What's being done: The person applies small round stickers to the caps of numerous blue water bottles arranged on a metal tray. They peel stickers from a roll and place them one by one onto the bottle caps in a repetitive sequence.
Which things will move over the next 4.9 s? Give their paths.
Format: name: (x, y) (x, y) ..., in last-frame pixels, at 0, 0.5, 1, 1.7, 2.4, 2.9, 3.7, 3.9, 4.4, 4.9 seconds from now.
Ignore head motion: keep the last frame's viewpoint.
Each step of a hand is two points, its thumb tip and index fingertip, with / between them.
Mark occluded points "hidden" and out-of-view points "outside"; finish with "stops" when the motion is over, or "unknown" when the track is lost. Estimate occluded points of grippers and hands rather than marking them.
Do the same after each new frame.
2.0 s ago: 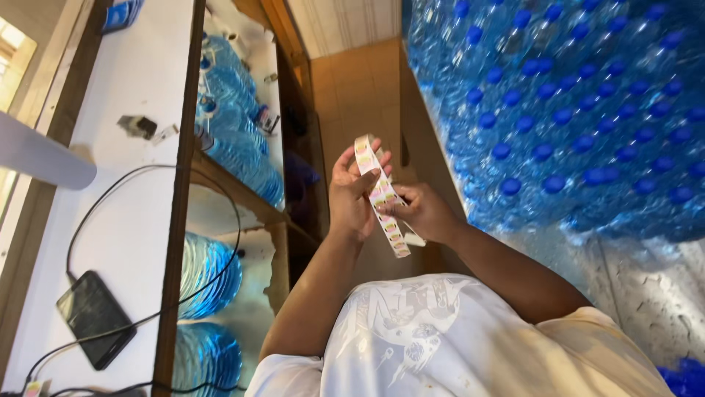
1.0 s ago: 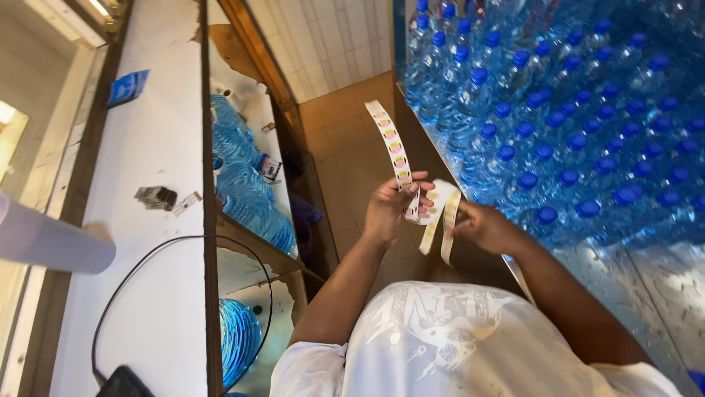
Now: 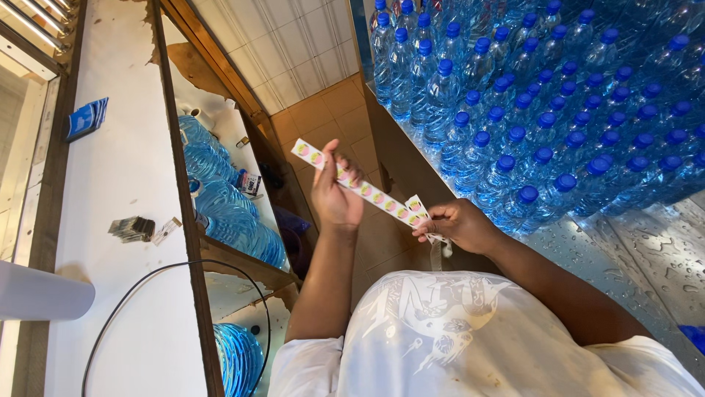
white strip of round stickers: (372, 194) (368, 229) (439, 207) (466, 232) (473, 213) (482, 211) (505, 208) (503, 202) stops
small round sticker: hidden hidden hidden (491, 214) (523, 196) stops
small round sticker: hidden hidden hidden hidden hidden hidden (552, 186) (572, 181) (561, 182) (565, 184)
left hand: (327, 158)/(335, 141) (292, 201)/(312, 200) (443, 198)/(438, 195) (460, 236)/(470, 228) (478, 218)/(476, 211) (488, 215)/(483, 211) (499, 218)/(505, 212) (505, 213)/(503, 208) (502, 211)/(499, 208) (503, 210)/(497, 207)
right hand: (417, 230)/(417, 232) (443, 198)/(446, 202) (452, 200)/(463, 182) (503, 218)/(501, 212) (517, 213)/(515, 200) (529, 211)/(539, 187) (559, 198)/(555, 188) (564, 193)/(567, 179) (553, 202)/(552, 187) (567, 203)/(584, 173)

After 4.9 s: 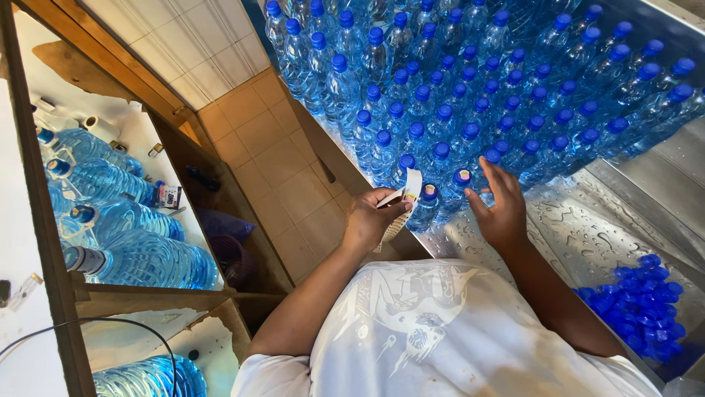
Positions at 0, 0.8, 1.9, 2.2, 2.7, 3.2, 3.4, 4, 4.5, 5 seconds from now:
white strip of round stickers: (405, 195) (407, 213) (411, 199) (412, 197) (405, 191) (401, 206) (401, 207) (371, 186) (374, 187) (383, 185)
small round sticker: hidden hidden hidden hidden hidden hidden (409, 192) (408, 155) stops
left hand: (409, 207)/(404, 204) (407, 212)/(417, 203) (410, 204)/(418, 194) (410, 203)/(417, 193) (408, 194)/(402, 196) (405, 205)/(410, 193) (399, 206)/(406, 193) (377, 193)/(373, 185) (380, 191)/(375, 184) (386, 190)/(384, 194)
right hand: (470, 191)/(481, 161) (417, 216)/(411, 200) (483, 167)/(487, 153) (486, 171)/(483, 156) (455, 181)/(457, 166) (409, 198)/(409, 191) (412, 187)/(408, 193) (412, 161)/(406, 154) (433, 171)/(405, 161) (400, 182)/(399, 158)

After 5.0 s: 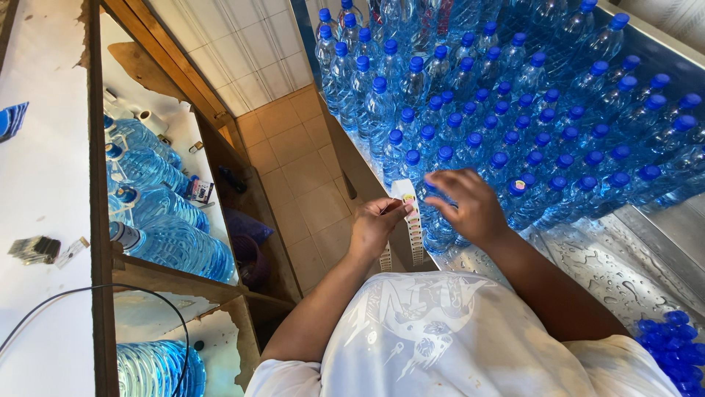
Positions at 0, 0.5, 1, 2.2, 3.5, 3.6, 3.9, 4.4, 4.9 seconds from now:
white strip of round stickers: (408, 203) (412, 221) (413, 206) (416, 210) (421, 214) (421, 213) (421, 211) (417, 200) (400, 203)
left hand: (410, 208)/(407, 212) (411, 220)/(420, 208) (415, 211)/(415, 209) (418, 211)/(417, 213) (425, 223)/(425, 214) (425, 223)/(425, 213) (424, 221)/(424, 211) (423, 210)/(420, 209) (401, 206)/(411, 196)
right hand: (425, 202)/(427, 179) (424, 209)/(419, 210) (470, 181)/(463, 172) (441, 207)/(441, 182) (502, 172)/(493, 157) (500, 171)/(492, 158) (507, 178)/(490, 158) (464, 184)/(462, 172) (410, 189)/(407, 190)

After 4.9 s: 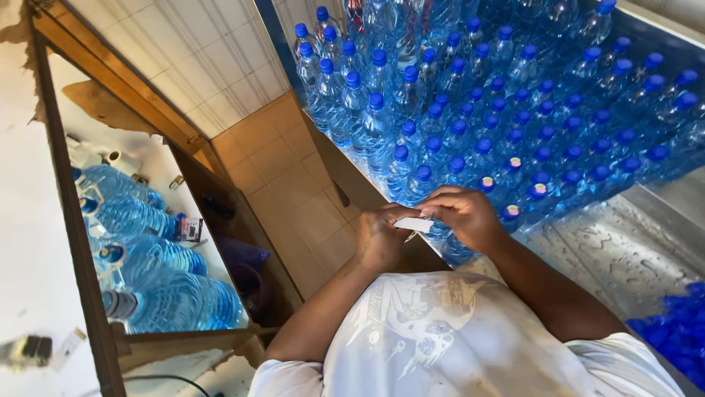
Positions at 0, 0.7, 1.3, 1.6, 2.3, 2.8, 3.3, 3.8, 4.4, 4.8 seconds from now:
white strip of round stickers: (414, 224) (387, 196) (395, 196) (395, 196) (399, 191) (396, 186) (394, 186) (396, 198) (404, 208) (399, 199)
small round sticker: hidden hidden hidden hidden hidden hidden hidden hidden (417, 187) (488, 140)
left hand: (414, 224)/(423, 214) (386, 201)/(390, 195) (397, 197)/(395, 198) (401, 201)/(401, 200) (399, 200)/(399, 195) (399, 197)/(398, 195) (400, 197)/(398, 195) (405, 205)/(407, 197) (404, 215)/(410, 204) (399, 205)/(402, 196)
right hand: (424, 209)/(420, 209) (434, 190)/(422, 175) (444, 191)/(430, 176) (399, 206)/(396, 185) (450, 167)/(448, 159) (464, 177)/(451, 166) (472, 186)/(451, 167) (402, 203)/(399, 185) (423, 185)/(417, 186) (489, 158)/(483, 139)

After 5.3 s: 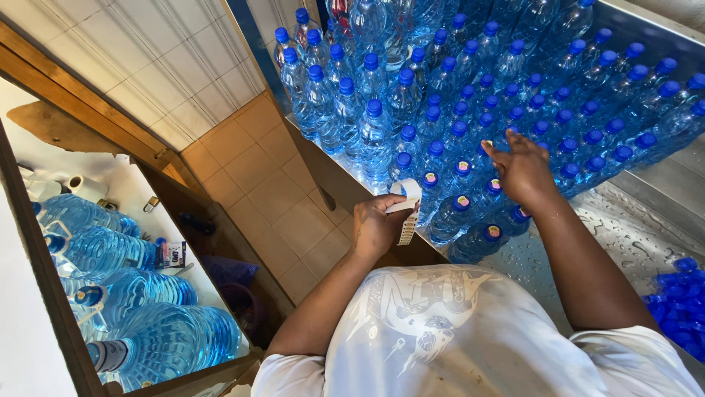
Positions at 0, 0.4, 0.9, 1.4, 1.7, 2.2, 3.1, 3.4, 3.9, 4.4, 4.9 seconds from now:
white strip of round stickers: (408, 202) (408, 203) (399, 208) (379, 195) stops
left hand: (410, 205)/(409, 199) (412, 205)/(409, 207) (411, 211)/(411, 200) (386, 200)/(382, 195) (382, 202)/(380, 199) (385, 196)/(382, 194) (392, 199)/(392, 195) (392, 201)/(390, 196) (397, 195)/(393, 197) (388, 188)/(385, 195) (399, 196)/(394, 188)
right hand: (498, 163)/(483, 147) (469, 164)/(473, 137) (414, 199)/(409, 199) (408, 177)/(399, 154) (410, 183)/(401, 156) (414, 170)/(410, 151) (432, 142)/(427, 137) (445, 157)/(434, 144) (446, 160)/(430, 148) (424, 167)/(421, 144) (398, 187)/(396, 184)

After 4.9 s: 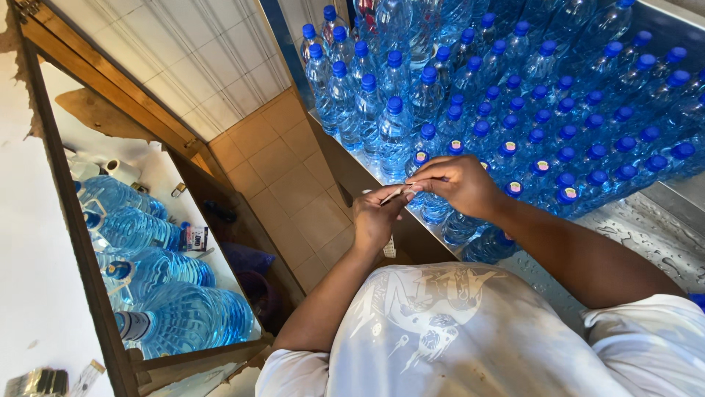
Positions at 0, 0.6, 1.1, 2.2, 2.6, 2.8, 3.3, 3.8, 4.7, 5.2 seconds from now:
white strip of round stickers: (399, 194) (400, 186) (393, 186) (393, 182) (396, 197) (397, 194) (396, 190) (397, 190) (407, 199) (413, 192)
small round sticker: hidden (405, 169) (429, 127) stops
small round sticker: hidden hidden hidden hidden hidden (406, 179) (456, 106) stops
small round sticker: hidden hidden hidden hidden hidden hidden hidden hidden (417, 186) (500, 109)
left hand: (415, 195)/(410, 187) (405, 195)/(400, 177) (400, 192)/(395, 186) (402, 187)/(397, 188) (405, 195)/(404, 188) (405, 195)/(406, 185) (406, 191)/(402, 187) (408, 191)/(403, 187) (429, 202)/(425, 187) (420, 200)/(417, 191)
right hand: (414, 186)/(412, 182) (411, 188)/(406, 167) (433, 126)/(432, 123) (427, 137)/(420, 121) (402, 190)/(401, 185) (410, 179)/(407, 179) (474, 121)/(455, 109) (473, 123)/(449, 114) (419, 192)/(417, 183) (501, 113)/(501, 103)

